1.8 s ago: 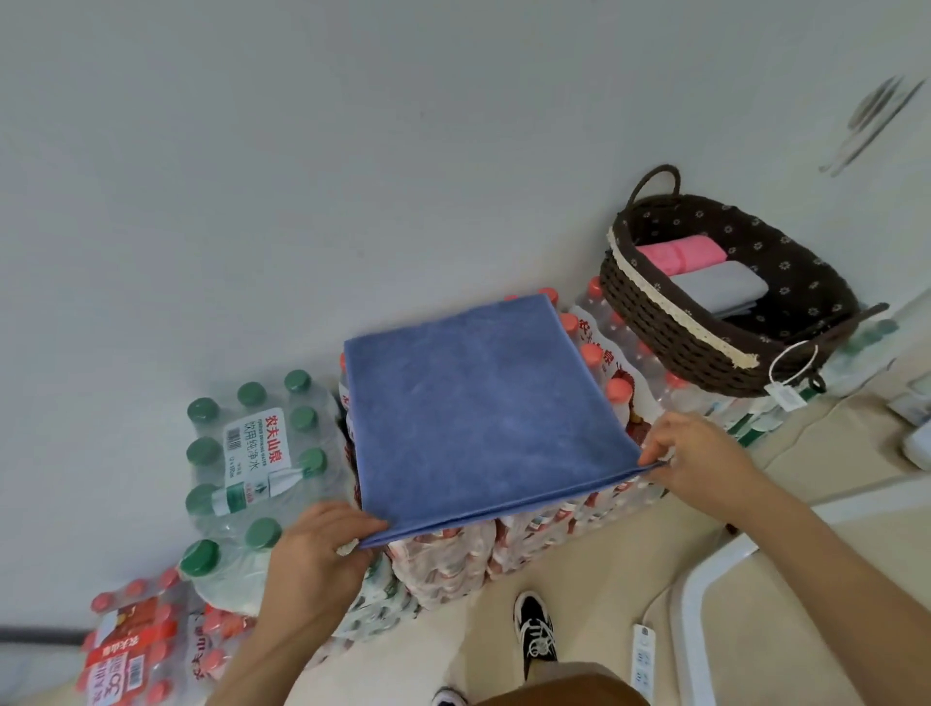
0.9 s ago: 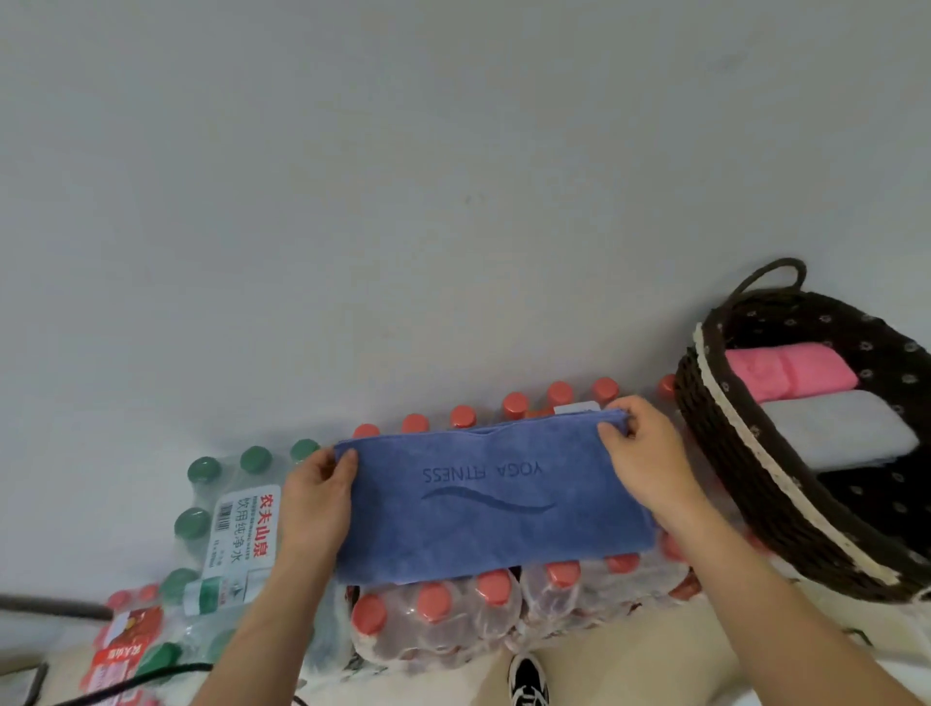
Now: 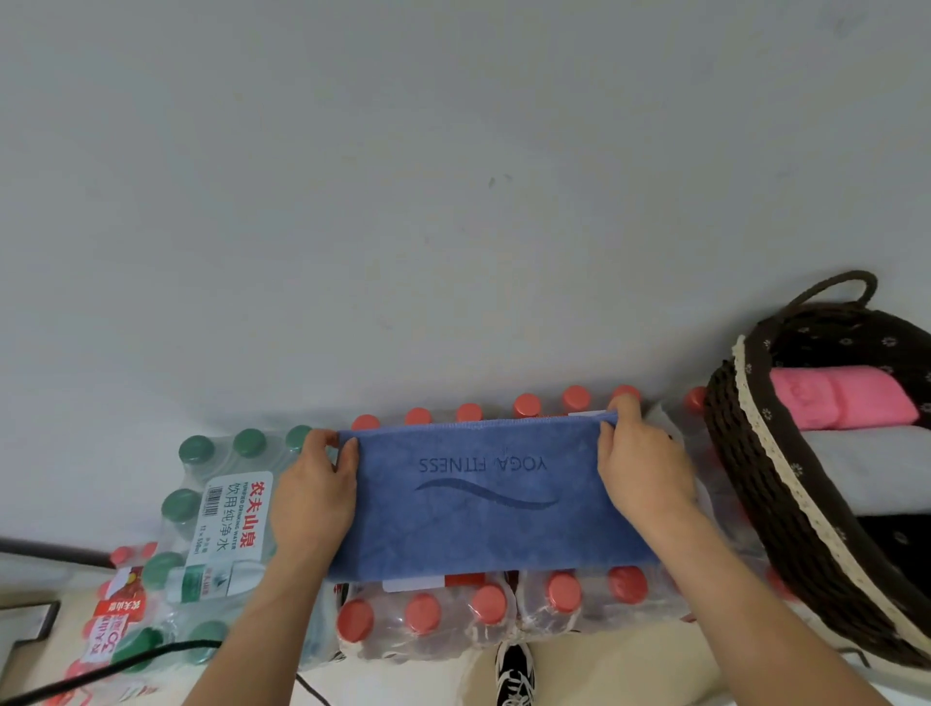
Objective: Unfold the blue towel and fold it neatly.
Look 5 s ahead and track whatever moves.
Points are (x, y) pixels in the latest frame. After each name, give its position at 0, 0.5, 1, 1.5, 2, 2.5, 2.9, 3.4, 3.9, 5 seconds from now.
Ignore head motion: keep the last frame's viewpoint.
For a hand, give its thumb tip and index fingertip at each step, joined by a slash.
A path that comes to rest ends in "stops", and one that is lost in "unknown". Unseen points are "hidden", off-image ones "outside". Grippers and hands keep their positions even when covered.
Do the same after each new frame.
blue yoga fitness towel: (487, 498) (491, 499) (489, 433) (505, 485) (503, 486) (504, 489) (505, 491) (507, 490) (466, 501) (256, 507)
left hand: (346, 438)/(339, 438) (355, 441)/(354, 437) (328, 406)/(341, 376) (351, 563)/(372, 544) (415, 563)/(419, 541) (368, 541)/(391, 535) (365, 557)/(389, 554) (387, 487)/(361, 474) (316, 511)/(311, 473) (285, 575)/(298, 486)
right hand: (613, 421)/(618, 407) (614, 437)/(599, 434) (643, 367)/(640, 355) (671, 561)/(654, 556) (562, 561)/(552, 527) (642, 536)/(624, 516) (645, 548)/(624, 539) (550, 499)/(552, 453) (409, 518)/(429, 468) (289, 460)/(276, 474)

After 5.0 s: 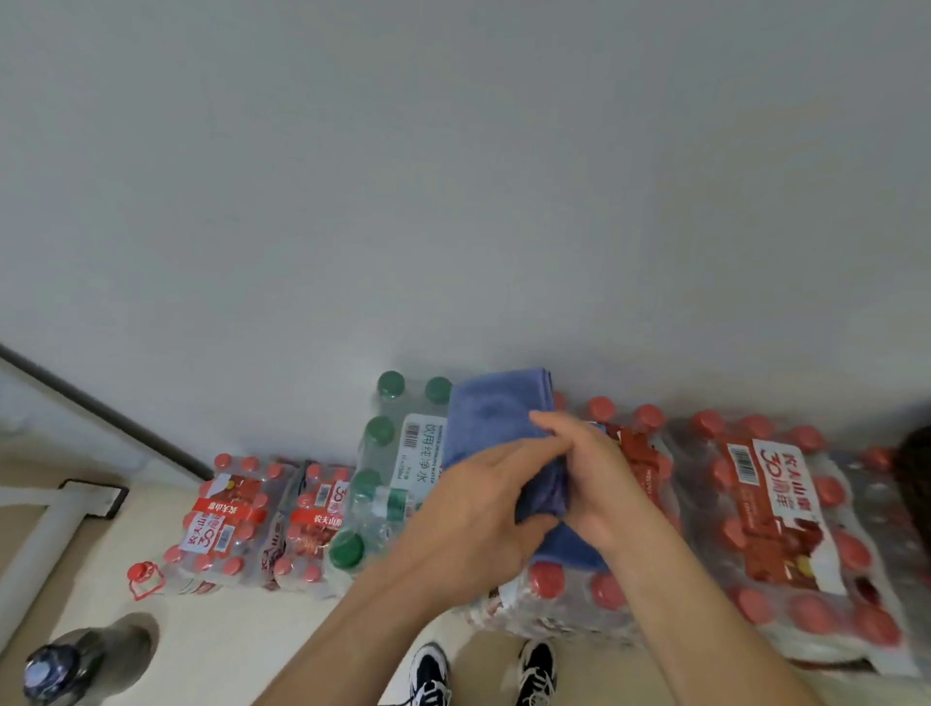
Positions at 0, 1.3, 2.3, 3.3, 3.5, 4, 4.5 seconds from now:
blue yoga fitness towel: (509, 451) (539, 487) (544, 507) (591, 462) (598, 474) (592, 506) (598, 492)
left hand: (549, 520)/(574, 442) (554, 427)/(558, 405) (587, 461)/(570, 438) (554, 523)/(572, 482) (545, 563)/(572, 504) (549, 568)/(571, 516) (555, 526)/(577, 512)
right hand: (530, 416)/(518, 426) (586, 466)/(600, 431) (556, 482)/(600, 424) (615, 536)/(599, 508) (601, 542)/(598, 529) (593, 505)/(593, 452) (625, 563)/(615, 516)

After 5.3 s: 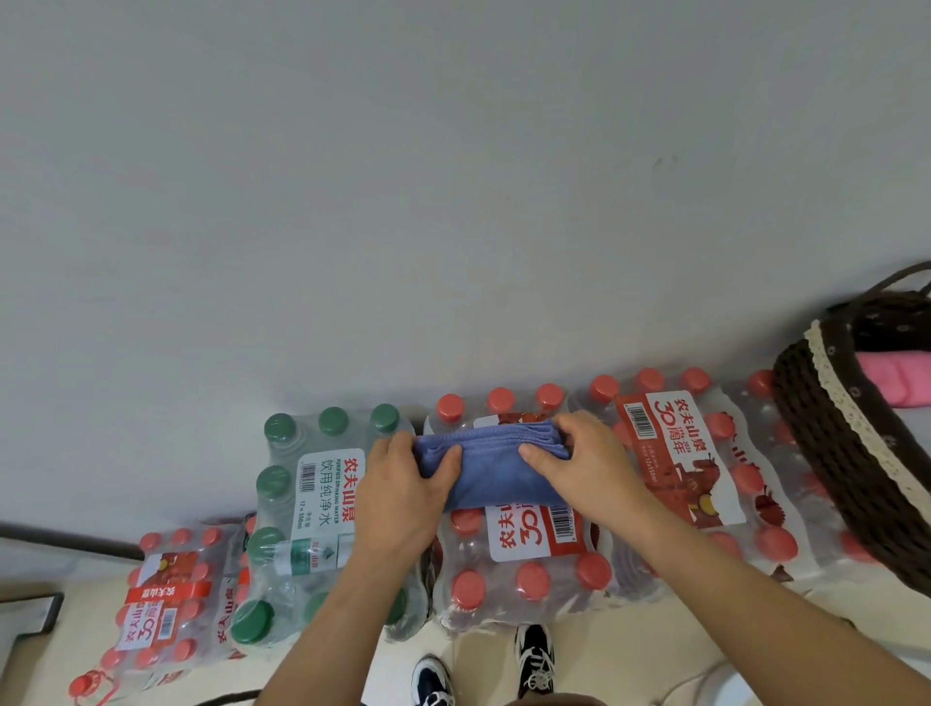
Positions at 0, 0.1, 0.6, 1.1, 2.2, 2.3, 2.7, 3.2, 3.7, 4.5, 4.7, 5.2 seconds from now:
blue yoga fitness towel: (492, 466) (491, 465) (498, 463) (504, 479) (538, 518) (565, 514) (872, 452) outside outside outside outside outside
left hand: (451, 444)/(426, 452) (454, 446)/(427, 444) (457, 502)/(458, 469) (470, 483)/(437, 452) (468, 495)/(464, 450) (483, 475)/(479, 438) (713, 422)/(736, 410) outside outside outside outside outside
right hand: (524, 441)/(540, 436) (522, 444)/(533, 425) (562, 478)/(544, 441) (529, 475)/(555, 455) (574, 527)/(578, 485) (605, 494)/(608, 454) (890, 438)/(882, 372) outside outside outside outside outside

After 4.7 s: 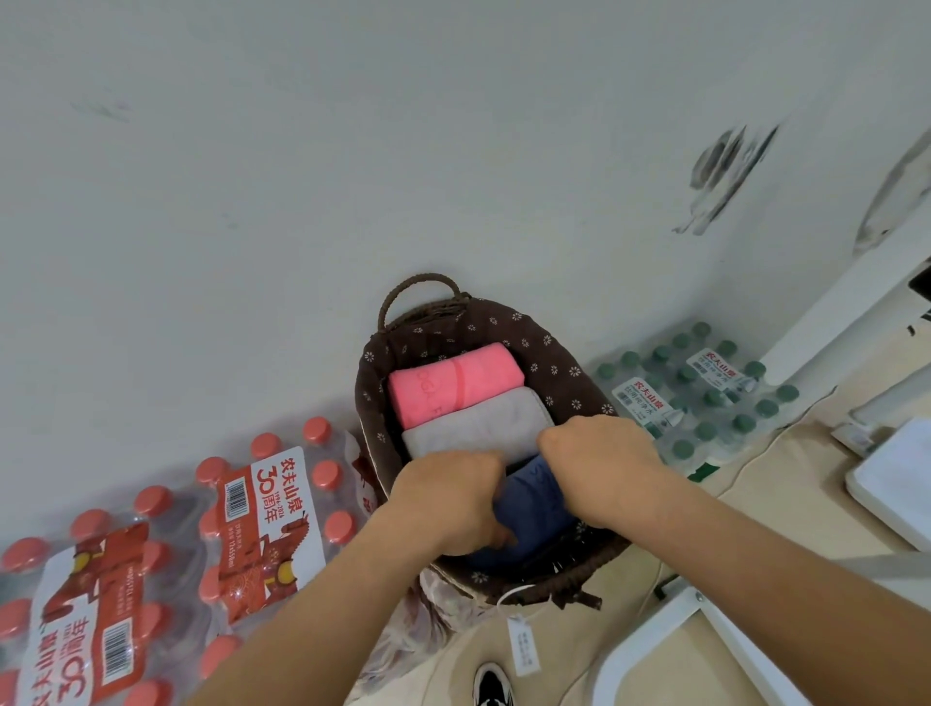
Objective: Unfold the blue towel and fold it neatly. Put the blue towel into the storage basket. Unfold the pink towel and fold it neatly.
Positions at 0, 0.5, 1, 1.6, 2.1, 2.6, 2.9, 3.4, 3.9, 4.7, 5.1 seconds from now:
blue yoga fitness towel: (532, 507) (524, 504) (531, 511) (527, 498) (514, 499) stops
left hand: (513, 534)/(493, 492) (488, 521)/(484, 486) (512, 510)/(499, 476) (463, 505)/(469, 437) (167, 524)/(194, 513) outside unknown
right hand: (569, 463)/(549, 440) (524, 505)/(537, 464) (536, 495)/(518, 430) (530, 499)/(494, 391) (228, 471)/(217, 452) outside outside unknown

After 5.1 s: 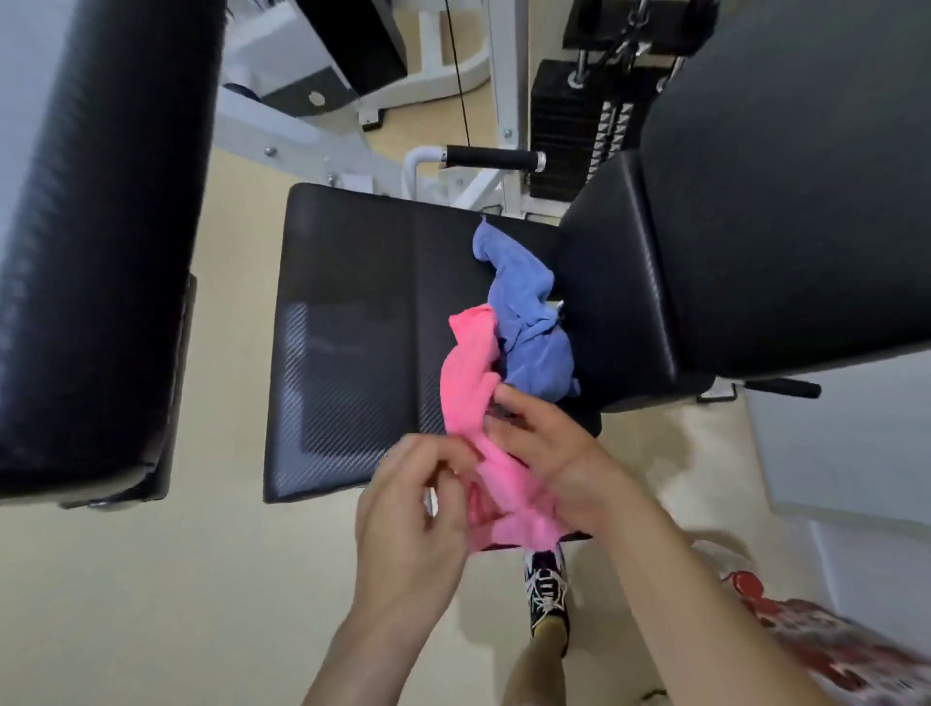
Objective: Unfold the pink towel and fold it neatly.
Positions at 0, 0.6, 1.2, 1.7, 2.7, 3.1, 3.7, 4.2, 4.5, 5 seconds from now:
pink towel: (487, 444) outside hidden hidden hidden hidden hidden hidden hidden hidden

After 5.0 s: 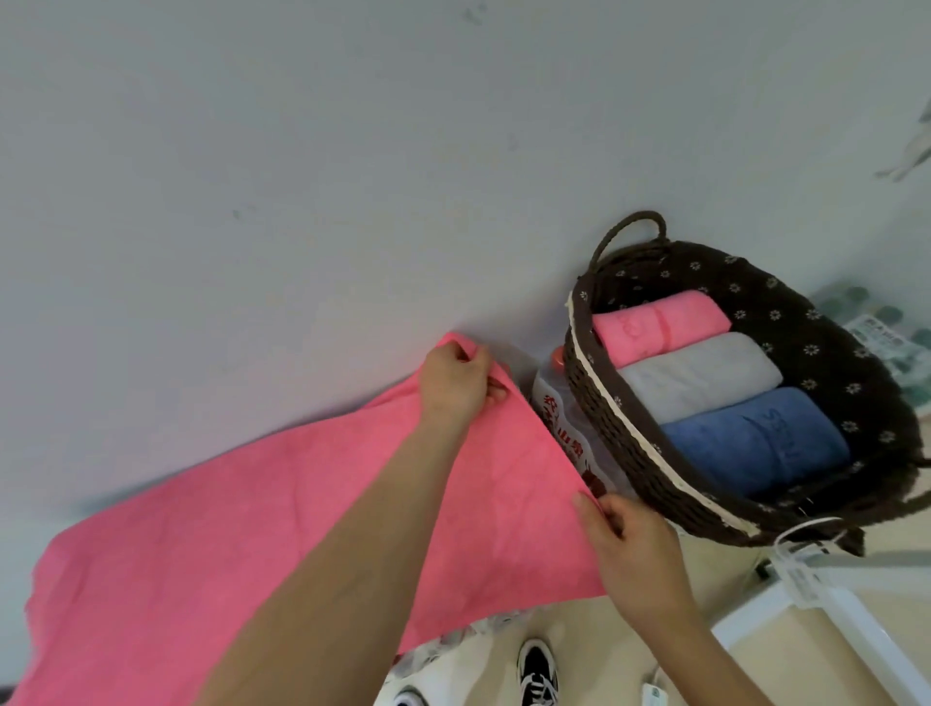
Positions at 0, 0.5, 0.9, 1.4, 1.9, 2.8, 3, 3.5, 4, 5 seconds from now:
pink towel: (313, 539) (329, 519) (331, 521) (262, 572) (196, 592) (150, 621) (211, 601) (209, 612) (153, 625) (73, 697)
left hand: (482, 355)/(485, 366) (509, 349)/(526, 374) (510, 351)/(511, 358) (356, 377)/(372, 378) (108, 472)/(127, 465) (39, 513)/(58, 510) (52, 530)/(65, 530) (72, 536)/(60, 544) (10, 548)/(8, 527) outside
right hand: (573, 496)/(597, 544) (612, 512)/(597, 519) (611, 511)/(603, 535) (435, 590)/(439, 608) outside outside outside (278, 441)/(294, 425) (237, 445)/(219, 427) outside

